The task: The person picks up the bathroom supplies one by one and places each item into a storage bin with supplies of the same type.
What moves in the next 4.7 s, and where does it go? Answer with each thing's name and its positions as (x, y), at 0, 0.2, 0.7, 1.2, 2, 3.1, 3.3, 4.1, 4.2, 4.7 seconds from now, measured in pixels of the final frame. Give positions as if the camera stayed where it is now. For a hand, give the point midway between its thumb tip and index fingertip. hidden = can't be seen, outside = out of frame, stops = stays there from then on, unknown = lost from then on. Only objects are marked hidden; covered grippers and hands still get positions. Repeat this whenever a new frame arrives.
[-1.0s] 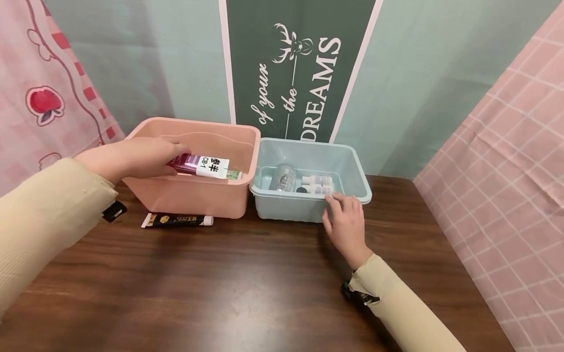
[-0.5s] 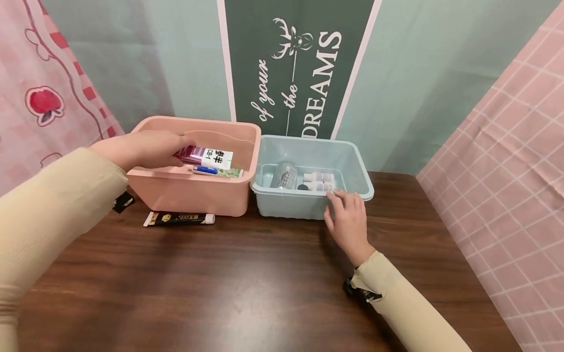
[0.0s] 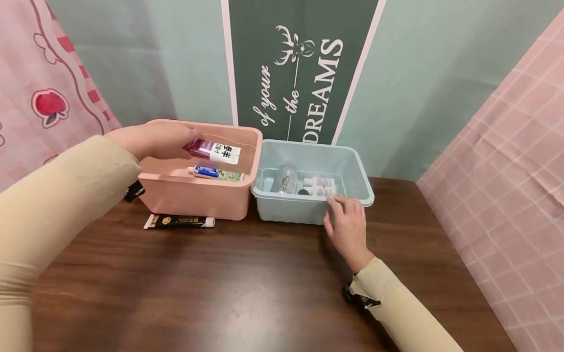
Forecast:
purple and white toothpaste tube: (207, 150) (208, 151) (202, 142) (199, 139) (204, 137) (208, 141) hidden hidden hidden hidden
left hand: (198, 153) (200, 154) (197, 143) (192, 141) (195, 138) (201, 118) (197, 112) unknown

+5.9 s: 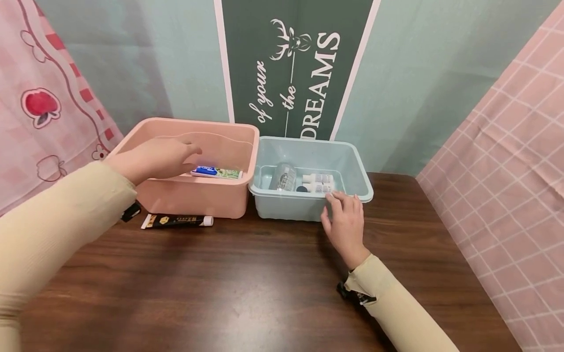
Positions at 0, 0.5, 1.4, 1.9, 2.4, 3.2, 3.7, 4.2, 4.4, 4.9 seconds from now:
left hand: (201, 160) (196, 161) (180, 167) (176, 176) (173, 182) (172, 193) (177, 198) (178, 208) (178, 212) (181, 218)

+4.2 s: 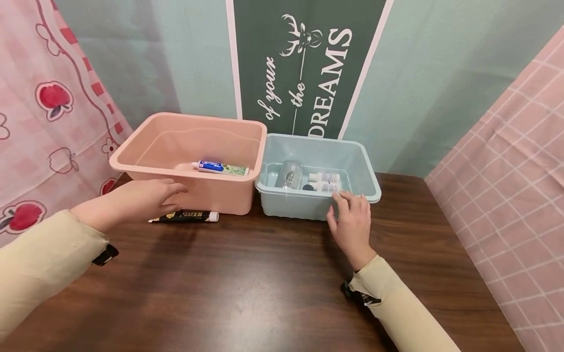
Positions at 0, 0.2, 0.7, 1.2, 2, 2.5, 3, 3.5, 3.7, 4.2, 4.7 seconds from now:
left hand: (185, 203) (186, 207) (189, 214) (189, 219) (190, 225) (194, 222) (196, 225) (193, 229) (191, 230) (188, 229) (186, 223)

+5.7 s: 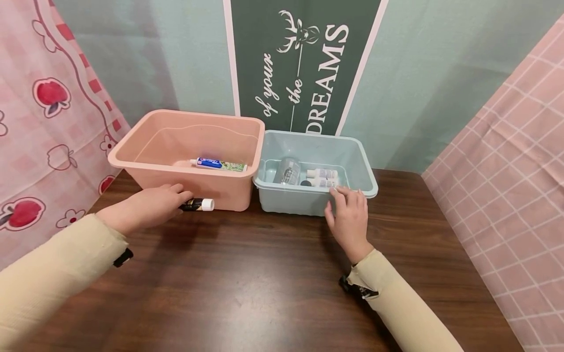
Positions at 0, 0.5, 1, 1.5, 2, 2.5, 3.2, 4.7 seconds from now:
black toothpaste tube with white cap: (187, 204) (186, 201) (185, 197) (184, 193) (183, 190) (185, 184) (184, 179) (189, 170)
left hand: (186, 209) (186, 205) (184, 198) (183, 195) (183, 192) (185, 188) (184, 182) (188, 173)

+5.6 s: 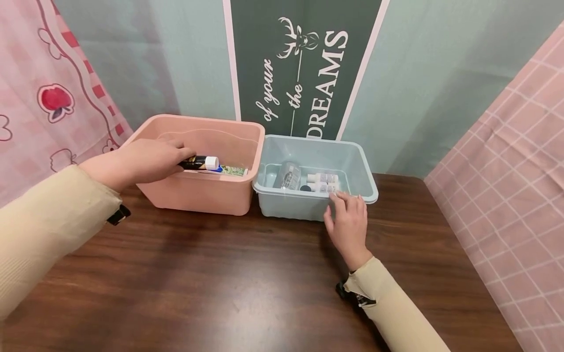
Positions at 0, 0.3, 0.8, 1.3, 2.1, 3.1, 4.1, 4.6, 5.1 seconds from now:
black toothpaste tube with white cap: (189, 162) (193, 158) (200, 150) (199, 143) (203, 136) (210, 125) (219, 174) hidden hidden
left hand: (185, 167) (192, 163) (199, 156) (201, 149) (207, 141) (210, 129) unknown

